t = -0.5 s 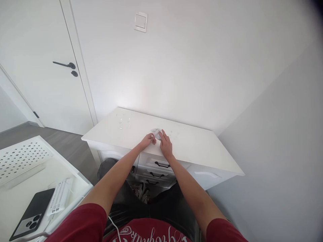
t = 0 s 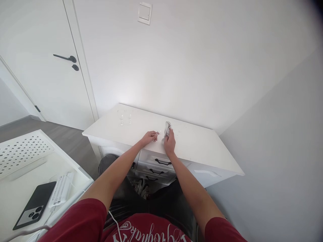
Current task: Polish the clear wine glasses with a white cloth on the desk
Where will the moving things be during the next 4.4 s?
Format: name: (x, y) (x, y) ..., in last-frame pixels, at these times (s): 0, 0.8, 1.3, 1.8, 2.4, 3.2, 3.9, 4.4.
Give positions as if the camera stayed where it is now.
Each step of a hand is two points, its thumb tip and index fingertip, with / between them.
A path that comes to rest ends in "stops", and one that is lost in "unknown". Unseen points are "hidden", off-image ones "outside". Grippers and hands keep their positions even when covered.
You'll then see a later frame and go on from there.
white cloth: (168, 129) (159, 133) (156, 135) (155, 135) (155, 135) (154, 137) stops
left hand: (158, 136)/(159, 136) (157, 134)/(158, 136) (156, 134)/(157, 137) (156, 132)/(158, 133) (155, 131)/(157, 133) (154, 131)/(157, 132) (157, 133)/(159, 131) (155, 130)/(156, 131)
right hand: (168, 137)/(170, 128) (160, 140)/(157, 135) (161, 140)/(156, 135) (159, 141)/(153, 136) (158, 141)/(153, 138) (157, 141)/(153, 135) (159, 141)/(154, 138) (157, 142)/(153, 140)

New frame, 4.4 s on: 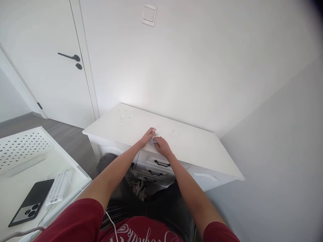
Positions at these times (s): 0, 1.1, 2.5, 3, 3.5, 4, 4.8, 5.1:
right hand: (157, 143)/(152, 141) (157, 143)/(152, 139) (157, 144)/(151, 141) (157, 144)/(150, 141) (156, 144)/(150, 140) (157, 143)/(150, 139) (158, 145)/(151, 143) (158, 145)/(154, 147)

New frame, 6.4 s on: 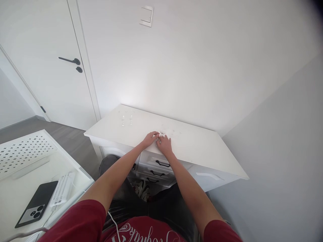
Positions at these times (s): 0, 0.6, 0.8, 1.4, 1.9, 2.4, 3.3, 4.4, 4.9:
white cloth: (161, 136) (167, 136) (169, 135) (172, 136) stops
clear wine glass: (161, 134) (168, 132) (172, 132) (175, 132) stops
right hand: (159, 140)/(157, 137) (164, 138)/(163, 136) (166, 139)/(165, 138) (168, 139)/(168, 139) stops

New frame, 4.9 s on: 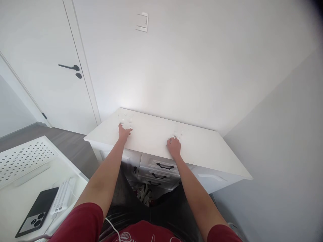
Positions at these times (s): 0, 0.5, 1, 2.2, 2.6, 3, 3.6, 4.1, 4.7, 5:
white cloth: (175, 138) (175, 137) (175, 138) (174, 137) (174, 138) (174, 138) (168, 143) (165, 138) (161, 137) (159, 135)
clear wine glass: (122, 121) (123, 122) (122, 128) (157, 131) (151, 130) (150, 129) (149, 128) (154, 133) stops
left hand: (132, 130)/(123, 123) (126, 126)/(124, 127) (126, 132)/(127, 134) (158, 137)/(157, 138) (151, 134)/(150, 136) (151, 134)/(150, 136) (150, 132)/(149, 132) (150, 134)/(152, 129) (157, 137)/(154, 132) (154, 134)/(152, 130)
right hand: (170, 140)/(170, 141) (170, 140)/(170, 141) (170, 140)/(170, 141) (170, 140)/(171, 141) (170, 140)/(170, 140) (170, 140)/(170, 140) (168, 147)/(170, 143) (164, 137)/(165, 135) (162, 137)/(162, 133) (159, 139)/(159, 132)

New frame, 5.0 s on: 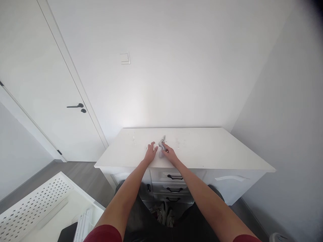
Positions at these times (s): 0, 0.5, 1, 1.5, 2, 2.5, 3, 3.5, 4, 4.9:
right hand: (163, 150)/(162, 143) (162, 153)/(159, 150) (163, 153)/(161, 151) (163, 152)/(161, 146) (163, 150)/(161, 146) (163, 150)/(161, 148) stops

